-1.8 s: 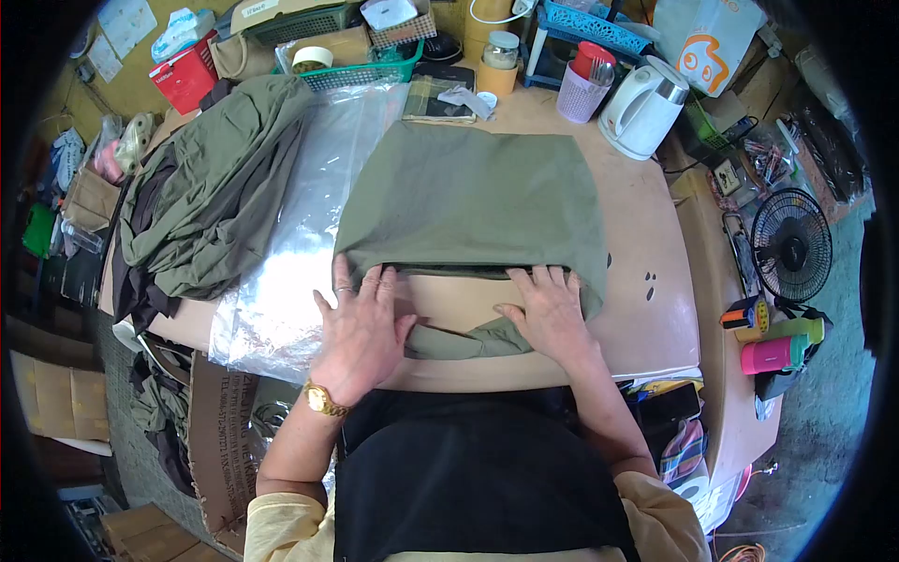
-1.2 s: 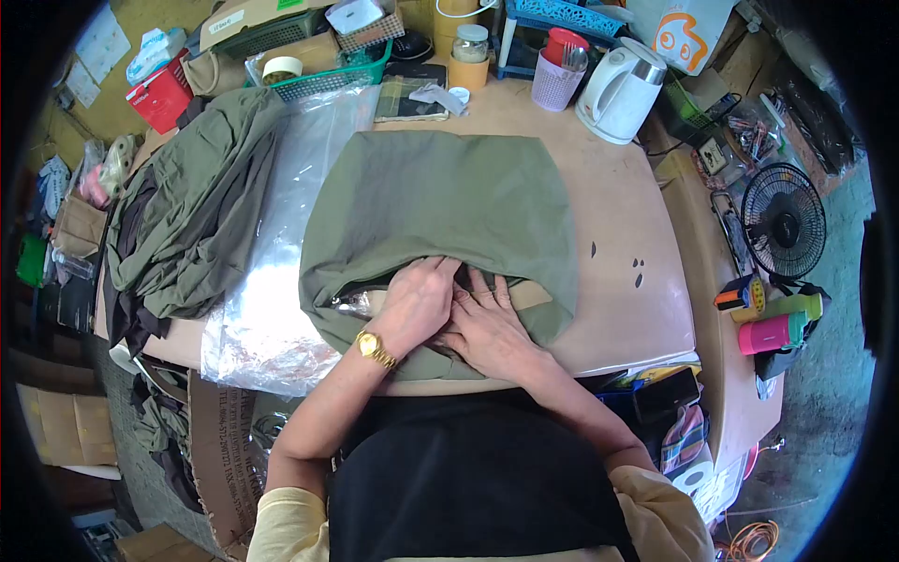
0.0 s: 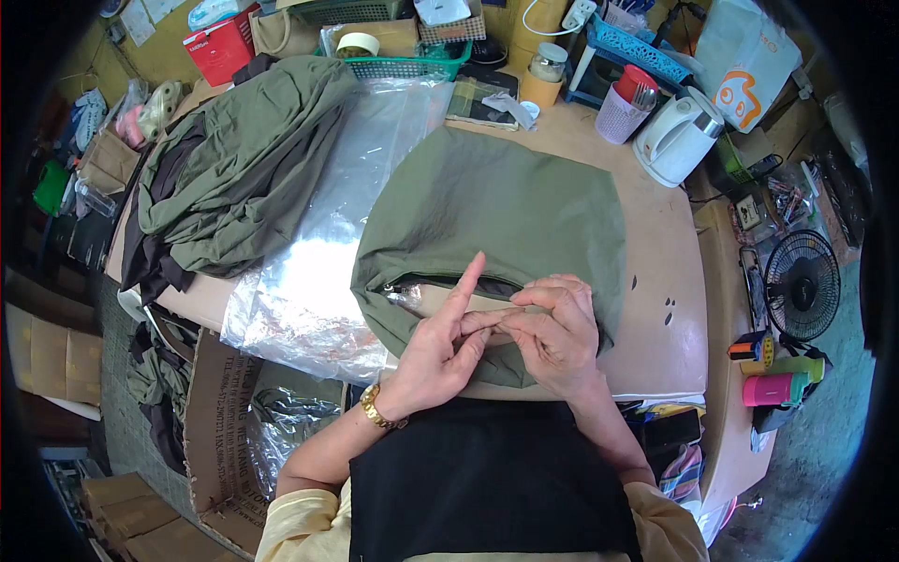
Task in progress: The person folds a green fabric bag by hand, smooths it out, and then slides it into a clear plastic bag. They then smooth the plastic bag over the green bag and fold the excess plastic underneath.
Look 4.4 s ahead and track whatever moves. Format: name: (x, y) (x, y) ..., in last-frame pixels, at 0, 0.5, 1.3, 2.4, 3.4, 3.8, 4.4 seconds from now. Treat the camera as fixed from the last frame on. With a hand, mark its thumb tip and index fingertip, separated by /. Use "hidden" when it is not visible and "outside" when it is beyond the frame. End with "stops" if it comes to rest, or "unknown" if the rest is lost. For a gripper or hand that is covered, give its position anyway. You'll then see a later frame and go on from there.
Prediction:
left hand: (487, 333)/(471, 255) (488, 333)/(477, 257) (445, 303)/(424, 241) (472, 325)/(473, 290) (433, 288)/(446, 290) (432, 291)/(452, 286) (272, 296)/(277, 296)
right hand: (509, 327)/(511, 316) (511, 316)/(519, 309) (475, 332)/(481, 330) (496, 303)/(481, 312) (491, 311)/(479, 318) (485, 317)/(476, 321) (507, 351)/(506, 343)

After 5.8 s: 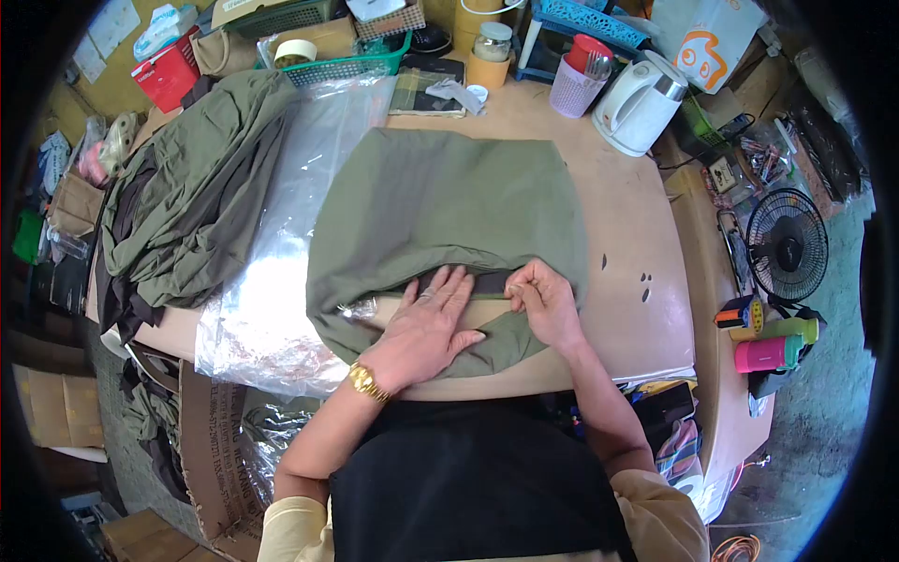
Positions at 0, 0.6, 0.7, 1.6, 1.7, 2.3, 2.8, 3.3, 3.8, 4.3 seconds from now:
olive green fabric shoulder bag: (449, 222) (466, 228) (466, 228) (444, 231) (443, 231) (458, 213) (468, 220) (494, 217) stops
left hand: (476, 335)/(477, 277) (478, 312)/(484, 309) (380, 285)/(456, 281) (433, 325)/(433, 289) (443, 320)/(452, 279) (481, 278)/(477, 262) (482, 302)/(479, 293) (405, 326)/(398, 318) (407, 324)/(399, 318) (409, 326)/(402, 324)
right hand: (516, 281)/(514, 286) (534, 291)/(532, 302) (374, 340)/(371, 299) (472, 327)/(484, 280) (453, 340)/(459, 293) (447, 343)/(456, 287) (462, 340)/(465, 288) (434, 323)/(444, 302) (425, 329)/(424, 309) (426, 330)/(425, 323)

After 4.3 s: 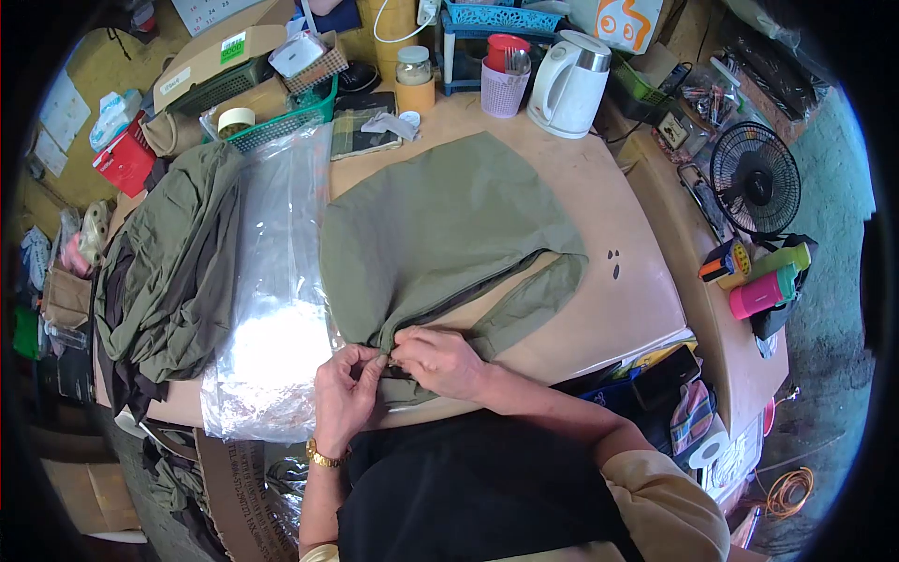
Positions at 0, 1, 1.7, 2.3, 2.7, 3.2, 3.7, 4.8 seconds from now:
olive green fabric shoulder bag: (444, 237) (418, 272) (396, 252) (384, 253) (377, 252) (375, 242) (397, 273) (391, 277)
small grey cloth rag: (389, 126) (389, 126) (389, 126) (389, 126) (389, 126) (389, 126) (389, 126) (415, 319)
left hand: (382, 356)/(375, 356) (284, 374)/(266, 346) (462, 338)/(450, 313) (452, 273)/(452, 286) (454, 278)/(450, 294) (453, 274)/(451, 296) (369, 332)/(353, 302) (377, 326)/(370, 300)
right hand: (398, 357)/(393, 351) (574, 265)/(583, 266) (532, 272)/(544, 247) (495, 282)/(501, 286) (477, 318)/(470, 308) (488, 331)/(481, 323) (531, 194)/(525, 190) (418, 312)/(417, 305)

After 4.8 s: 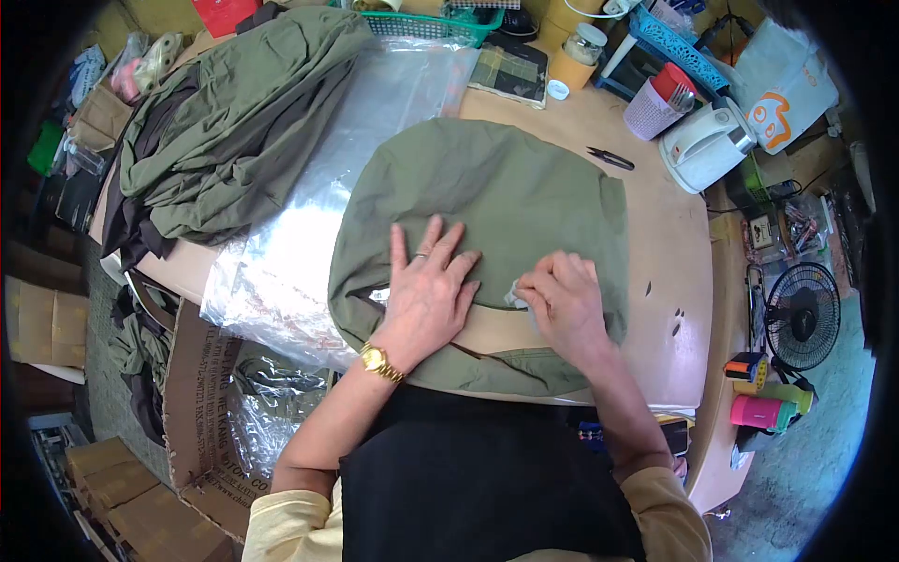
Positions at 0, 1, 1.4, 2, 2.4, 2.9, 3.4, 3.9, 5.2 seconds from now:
small grey cloth rag: (520, 294) (508, 313) (535, 287) (543, 299) (554, 271) (553, 273) (534, 277) stops
right hand: (526, 287)/(530, 280) (524, 307)/(513, 310) (546, 289)/(545, 287) (542, 296)/(542, 289) (562, 273)/(559, 268) (559, 273)/(555, 268) (651, 168)/(650, 151) (599, 204)/(582, 172) (611, 168)/(607, 148)

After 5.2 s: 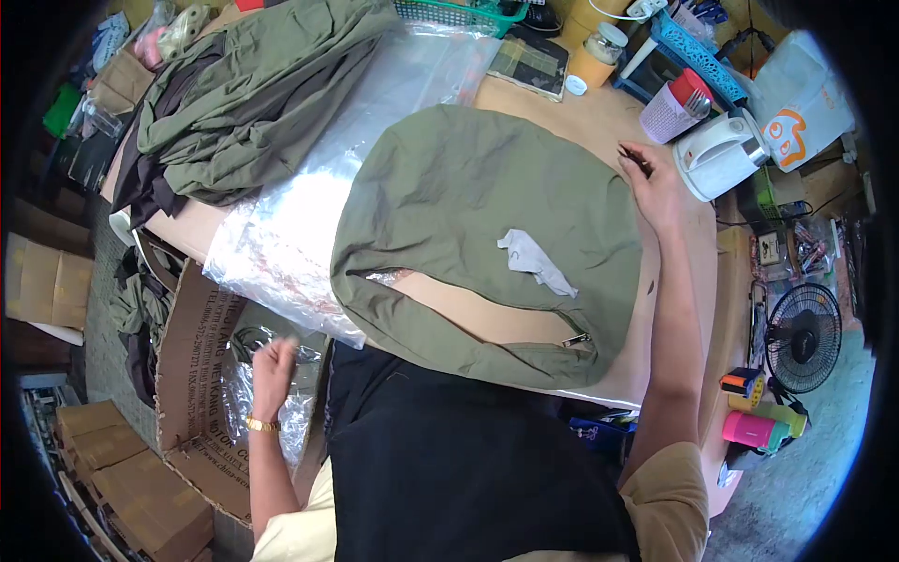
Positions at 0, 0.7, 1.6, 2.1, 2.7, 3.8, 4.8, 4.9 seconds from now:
olive green fabric shoulder bag: (485, 228) (493, 216) (497, 221) (496, 219) (495, 214) (499, 250) (498, 216) (502, 221)
small grey cloth rag: (532, 260) (538, 262) (480, 250) (490, 251) (476, 235) (571, 104) stops
left hand: (293, 338)/(291, 361) (459, 268)/(458, 258) (471, 247)/(456, 244) (468, 244)/(453, 243) (468, 235)/(452, 236) (411, 147)/(401, 167) (380, 287)/(376, 259) (402, 279)/(377, 226)
right hand: (622, 163)/(619, 143) (534, 281)/(541, 273) (491, 272)/(489, 264) (505, 269)/(503, 264) (486, 250)/(489, 248) (616, 194)/(619, 195) (620, 322)/(632, 311) (644, 305)/(659, 299)

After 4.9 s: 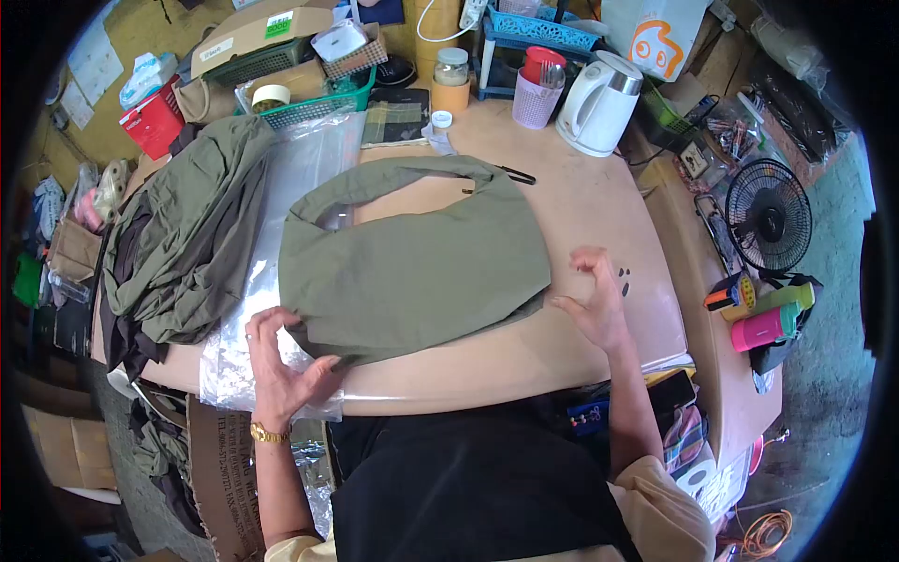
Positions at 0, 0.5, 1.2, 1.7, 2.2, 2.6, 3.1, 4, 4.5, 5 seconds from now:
olive green fabric shoulder bag: (414, 271) (422, 280) (410, 280) (395, 275) (397, 275) (385, 280) (392, 277) (416, 274) (426, 288) (418, 289)
left hand: (335, 352)/(301, 320) (317, 313)/(304, 306) (335, 322)/(300, 310) (363, 346)/(363, 351) (368, 348)/(361, 358) (331, 305)/(314, 293) (336, 312)/(325, 300) (293, 299)/(298, 294) (275, 295)/(275, 288) (327, 306)/(289, 267)
right hand: (562, 284)/(571, 272) (545, 258)/(543, 252) (345, 298)/(359, 287) (330, 285)/(346, 274) (318, 271)/(352, 273) (313, 279)/(340, 289) (331, 284)/(349, 287) (543, 266)/(549, 258) (540, 297)/(576, 254) (525, 300)/(537, 249)

